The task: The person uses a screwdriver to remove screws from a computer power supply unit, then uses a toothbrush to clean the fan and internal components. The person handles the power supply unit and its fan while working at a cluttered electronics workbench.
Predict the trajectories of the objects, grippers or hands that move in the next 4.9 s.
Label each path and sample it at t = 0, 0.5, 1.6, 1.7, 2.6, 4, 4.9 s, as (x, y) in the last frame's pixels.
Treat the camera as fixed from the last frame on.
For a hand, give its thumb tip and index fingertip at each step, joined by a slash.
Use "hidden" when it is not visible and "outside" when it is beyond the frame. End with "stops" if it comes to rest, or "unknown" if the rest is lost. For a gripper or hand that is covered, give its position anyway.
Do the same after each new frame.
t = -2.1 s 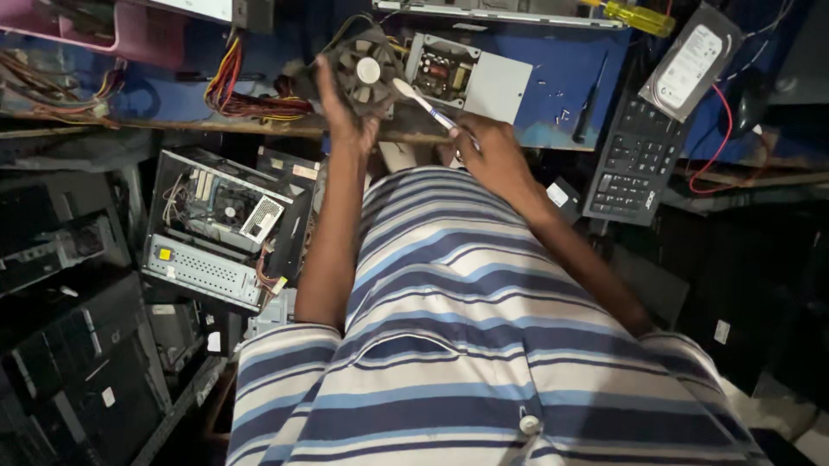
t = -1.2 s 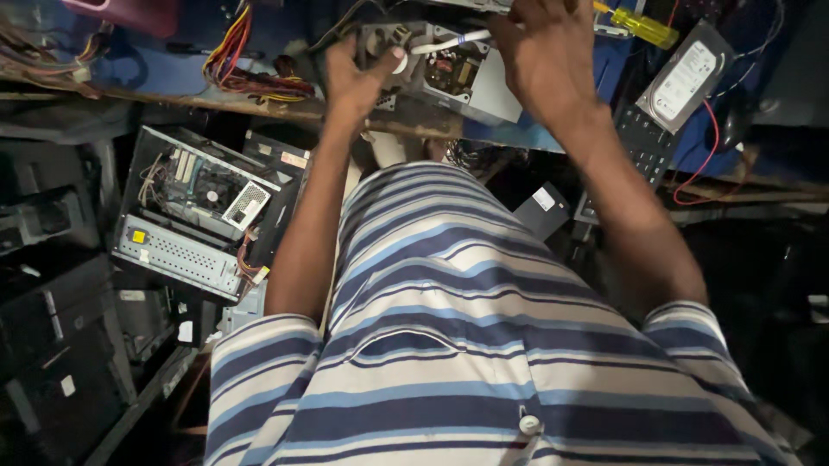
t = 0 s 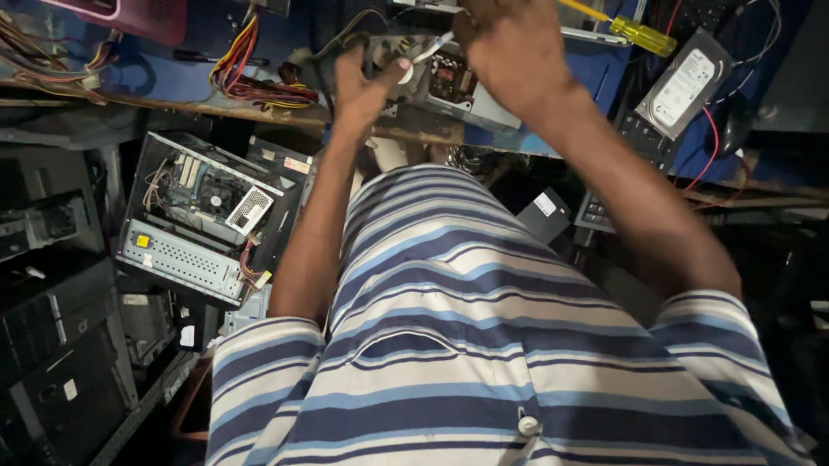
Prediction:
small black cooling fan: (400, 69) (411, 57) (442, 67) (420, 65) (424, 65) (427, 54) (422, 61)
white and blue toothbrush: (447, 39) (448, 35) (516, 56) (549, 40) (544, 162) (468, 46) (471, 70)
left hand: (405, 61)/(388, 57) (414, 54)/(395, 37) (458, 74)/(439, 50) (450, 68)/(431, 40) (434, 63)/(416, 29) (433, 54)/(419, 34) (425, 53)/(415, 42)
right hand: (480, 42)/(475, 28) (472, 51)/(471, 36) (568, 75)/(568, 69) (604, 73)/(606, 63) (557, 171)/(562, 182) (491, 67)/(490, 47) (499, 77)/(511, 66)

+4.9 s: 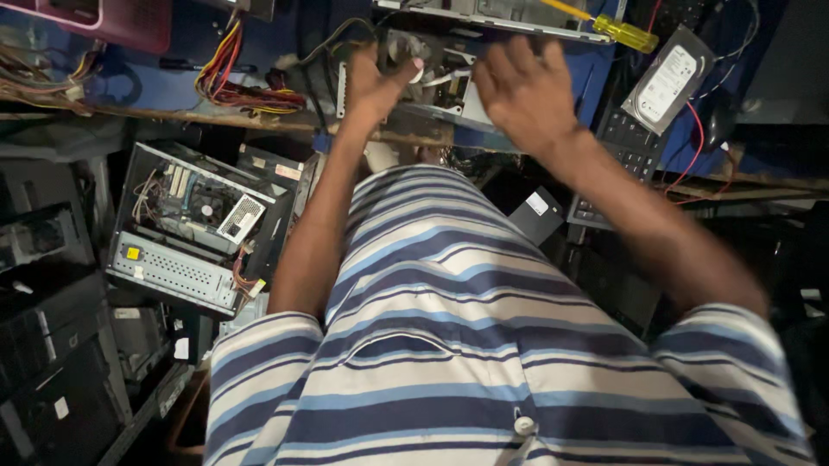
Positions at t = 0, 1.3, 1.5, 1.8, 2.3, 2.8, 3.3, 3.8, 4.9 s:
small black cooling fan: (412, 67) (395, 51) (394, 48) (393, 48) (398, 53) (405, 56) (403, 52) (396, 51) (392, 50)
white and blue toothbrush: (460, 74) (464, 81) (463, 75) (460, 76) (454, 63) (455, 69) (456, 83) (447, 60) (447, 77)
left hand: (414, 59)/(404, 49) (401, 47)/(384, 32) (399, 44)/(380, 27) (396, 45)/(381, 30) (399, 49)/(367, 26) (409, 54)/(376, 29) (409, 52)/(366, 25) (404, 47)/(362, 23) (396, 45)/(347, 20)
right hand: (487, 80)/(498, 69) (489, 88)/(507, 87) (483, 87)/(503, 81) (481, 87)/(505, 84) (483, 76)/(488, 61) (479, 77)/(488, 79) (482, 102)/(489, 106) (489, 72)/(493, 60) (479, 88)/(487, 91)

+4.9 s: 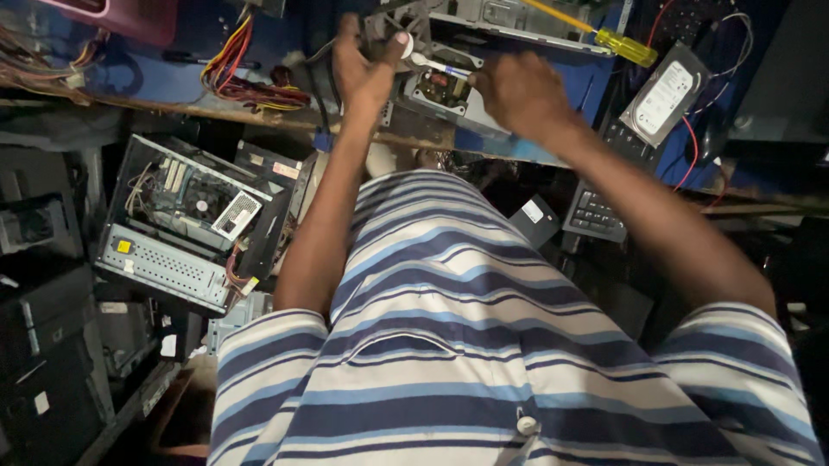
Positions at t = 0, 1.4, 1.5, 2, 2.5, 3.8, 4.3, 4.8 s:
white and blue toothbrush: (455, 71) (488, 54) (486, 55) (460, 48) (450, 31) (462, 60) (470, 38) (490, 43)
left hand: (403, 38)/(354, 11) (400, 28)/(376, 12) (400, 29)/(380, 16) (405, 36)/(388, 22) (399, 32)/(380, 19) (411, 33)/(385, 28) (409, 28)/(384, 21) (400, 28)/(374, 19)
right hand: (486, 84)/(494, 87) (512, 66)/(526, 63) (508, 68)/(524, 66) (490, 63)/(499, 54) (483, 45)/(481, 22) (478, 61)/(497, 65) (499, 48)/(512, 42) (513, 54)/(536, 52)

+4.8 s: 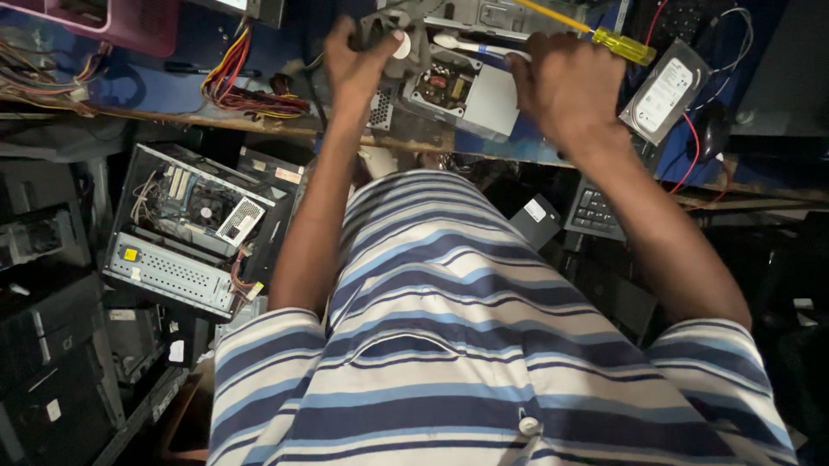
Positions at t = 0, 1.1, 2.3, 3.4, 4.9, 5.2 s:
small black cooling fan: (395, 44) (392, 42) (397, 44) (391, 44) (362, 66) (362, 75)
white and blue toothbrush: (487, 49) hidden (560, 144) (546, 158) (694, 115) (667, 103)
left hand: (399, 35)/(373, 27) (392, 38)/(373, 37) (395, 38)/(375, 38) (389, 40)/(368, 27) (362, 61)/(341, 51) (363, 72)/(334, 54)
right hand: (510, 60)/(533, 57) (531, 34)/(535, 35) (567, 168)/(555, 182) (534, 189)/(529, 204) (676, 127)/(688, 131) (650, 143)/(675, 144)

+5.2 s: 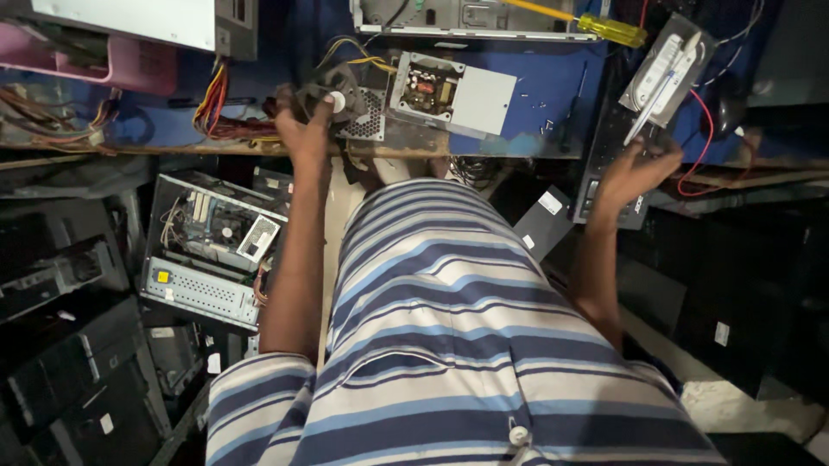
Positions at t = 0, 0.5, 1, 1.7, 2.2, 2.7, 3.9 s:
small black cooling fan: (332, 101) (392, 144) (395, 164) (385, 162) (380, 144) (423, 125) (445, 124)
grey metal power supply cover: (452, 95) (452, 95) (452, 95) (478, 81) (467, 132) (452, 142) (459, 148)
left hand: (332, 98)/(302, 84) (392, 174)/(395, 167) (380, 172)/(381, 161) (371, 163)/(369, 146) (351, 140)/(359, 131) (442, 123)/(403, 91) (455, 155)/(448, 81)
right hand: (638, 136)/(665, 135) (424, 157)/(422, 136) (415, 162)/(412, 141) (482, 100)/(494, 43) (498, 129)/(466, 119) (472, 130)/(459, 133) (483, 133)/(452, 133)

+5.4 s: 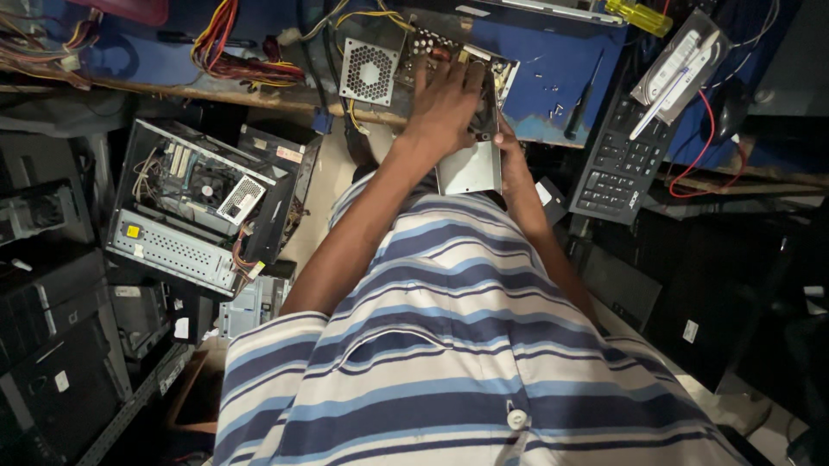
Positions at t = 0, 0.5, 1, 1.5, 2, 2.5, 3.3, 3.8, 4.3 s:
small black cooling fan: (471, 110) (473, 105) (446, 104) (443, 80) (447, 84) (453, 83) (454, 85) (457, 110) (460, 134)
grey metal power supply cover: (469, 133) (468, 126) (468, 117) (466, 81) (471, 86) (478, 86) (482, 90) (485, 92) (479, 145)
left hand: (468, 140)/(476, 63) (472, 146)/(481, 65) (443, 100)/(445, 55) (437, 86)/(413, 38) (443, 102)/(426, 41) (442, 96)/(422, 38) (434, 79)/(431, 34) (449, 97)/(429, 69) (437, 158)/(439, 148)
right hand: (498, 139)/(486, 104) (496, 133)/(484, 101) (543, 86)/(490, 80) (503, 88)/(523, 64) (474, 107)/(546, 50) (481, 96)/(545, 41) (491, 81)/(529, 52) (510, 90)/(542, 55) (534, 125)/(513, 120)

